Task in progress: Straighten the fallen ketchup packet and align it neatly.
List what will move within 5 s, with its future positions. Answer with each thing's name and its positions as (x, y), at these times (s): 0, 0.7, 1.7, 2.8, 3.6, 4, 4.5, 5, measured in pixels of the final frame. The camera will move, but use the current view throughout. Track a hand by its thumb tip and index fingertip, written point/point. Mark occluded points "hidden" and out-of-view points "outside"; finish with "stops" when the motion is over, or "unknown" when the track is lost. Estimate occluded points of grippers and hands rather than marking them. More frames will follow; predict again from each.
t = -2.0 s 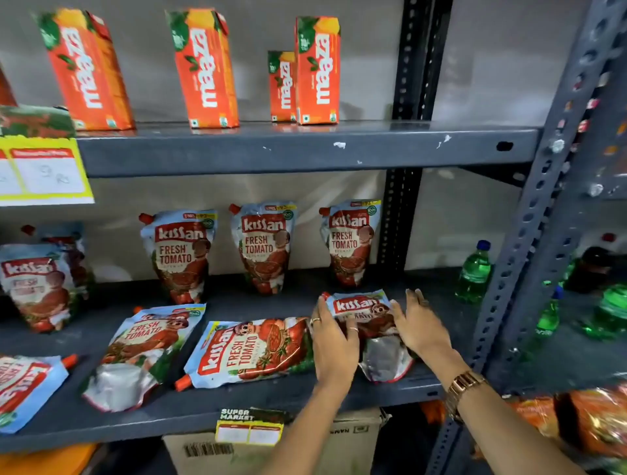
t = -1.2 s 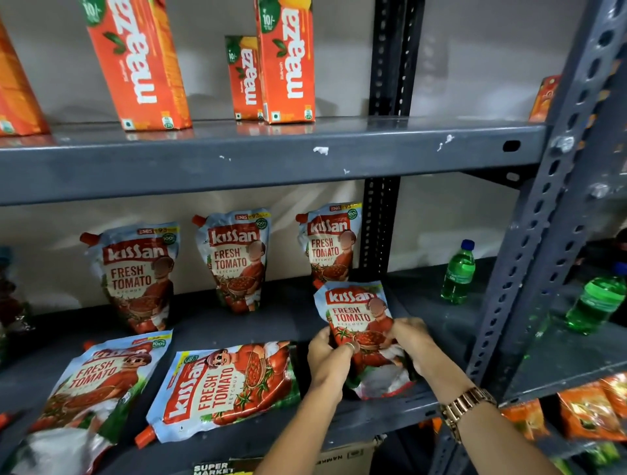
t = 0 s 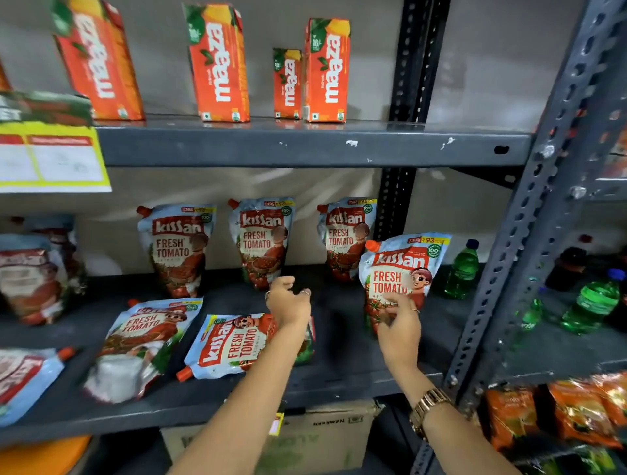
large Kissan ketchup pouch: (398, 281) (398, 294) stops
large Kissan ketchup pouch: (243, 343) (253, 342) (269, 336) (310, 296) stops
large Kissan ketchup pouch: (140, 346) (140, 346) (140, 346) (140, 346) (140, 346) (136, 347) (134, 341) (131, 301)
left hand: (305, 291)/(292, 281) (252, 352)/(226, 370) (255, 336)/(241, 328) (282, 303)/(268, 283) (124, 333)/(120, 314) (117, 346)/(99, 344) (115, 354)/(112, 347) (108, 343)/(106, 308)
right hand: (385, 323)/(383, 297) (301, 310)/(294, 311) (292, 336)/(301, 334) (320, 335)/(344, 306) (234, 333)/(240, 316) (183, 321)/(194, 309) (160, 335)/(162, 342) (154, 322)/(154, 309)

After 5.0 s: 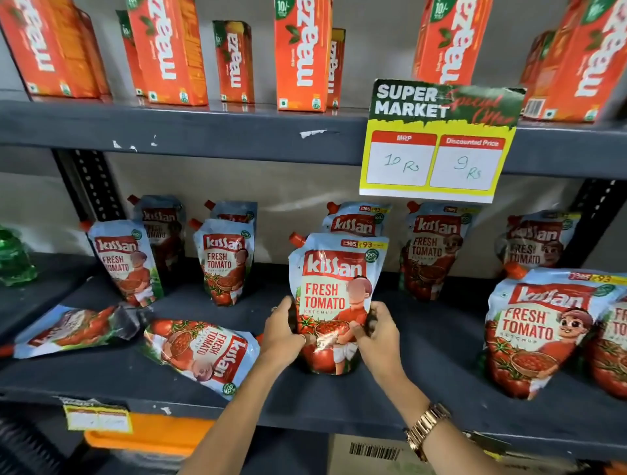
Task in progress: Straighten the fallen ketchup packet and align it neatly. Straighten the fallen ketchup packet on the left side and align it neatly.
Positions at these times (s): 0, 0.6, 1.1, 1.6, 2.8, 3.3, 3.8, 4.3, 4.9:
small Kissan ketchup pouch: (203, 354) (203, 354) (203, 354) (203, 354) (216, 349) (221, 351) (207, 328) (229, 311) (225, 309)
left hand: (311, 339)/(302, 302) (310, 346)/(302, 311) (284, 354)/(265, 339) (211, 371)/(199, 363) (170, 373)/(159, 378) (167, 367)/(154, 361) (158, 388)/(142, 350) (221, 365)/(200, 345) (158, 363)/(140, 339)
right hand: (353, 325)/(356, 312) (348, 330)/(355, 323) (357, 340)/(366, 317) (313, 366)/(313, 349) (260, 356)/(271, 333) (229, 356)/(242, 359) (224, 326)/(241, 307) (255, 312)/(262, 293) (204, 313)/(216, 294)

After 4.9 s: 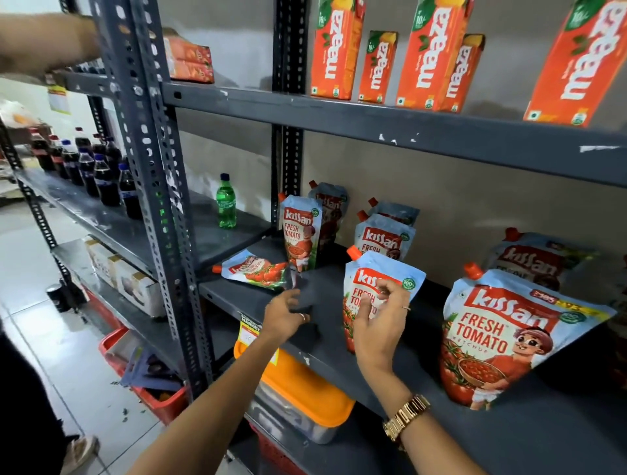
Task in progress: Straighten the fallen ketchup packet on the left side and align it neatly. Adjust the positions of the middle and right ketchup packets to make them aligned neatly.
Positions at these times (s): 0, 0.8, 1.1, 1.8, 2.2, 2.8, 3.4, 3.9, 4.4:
small Kissan ketchup pouch: (377, 297) (378, 298) (378, 298) (378, 298) (378, 298) (378, 298) (378, 298) (374, 301) (344, 290)
small Kissan ketchup pouch: (257, 270) (255, 269) (253, 275) (249, 251) (260, 255) (266, 258) (260, 259) stops
left hand: (308, 320)/(297, 296) (249, 275)/(248, 282) (241, 273)/(240, 282) (227, 269)/(231, 259) (238, 267)/(237, 253) (241, 264)/(249, 267) (260, 283)/(264, 291) (341, 302)/(344, 302) (317, 297)/(318, 298)
right hand: (365, 293)/(379, 281) (288, 261)/(293, 253) (281, 265)/(279, 274) (251, 284)/(260, 272) (259, 284)/(272, 270) (261, 291)/(269, 286) (335, 311)/(335, 300) (366, 334)/(383, 327) (339, 321)/(354, 320)

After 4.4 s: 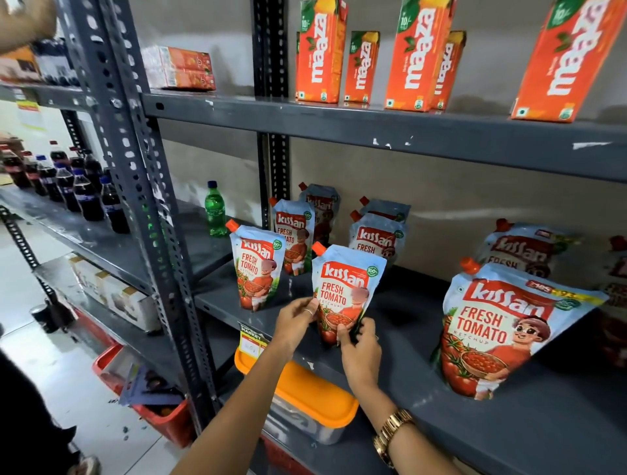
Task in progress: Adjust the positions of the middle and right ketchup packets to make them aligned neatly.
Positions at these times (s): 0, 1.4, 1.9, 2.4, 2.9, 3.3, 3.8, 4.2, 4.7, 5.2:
large Kissan ketchup pouch: (502, 329) (490, 328) (514, 349) (514, 355) stops
left hand: (316, 301)/(317, 302) (452, 344)/(444, 337) (471, 369)/(460, 356) (518, 394)/(527, 404) outside outside outside outside outside outside
right hand: (340, 324)/(355, 322) (501, 361)/(522, 354) (524, 391)/(538, 382) outside outside outside outside outside outside outside

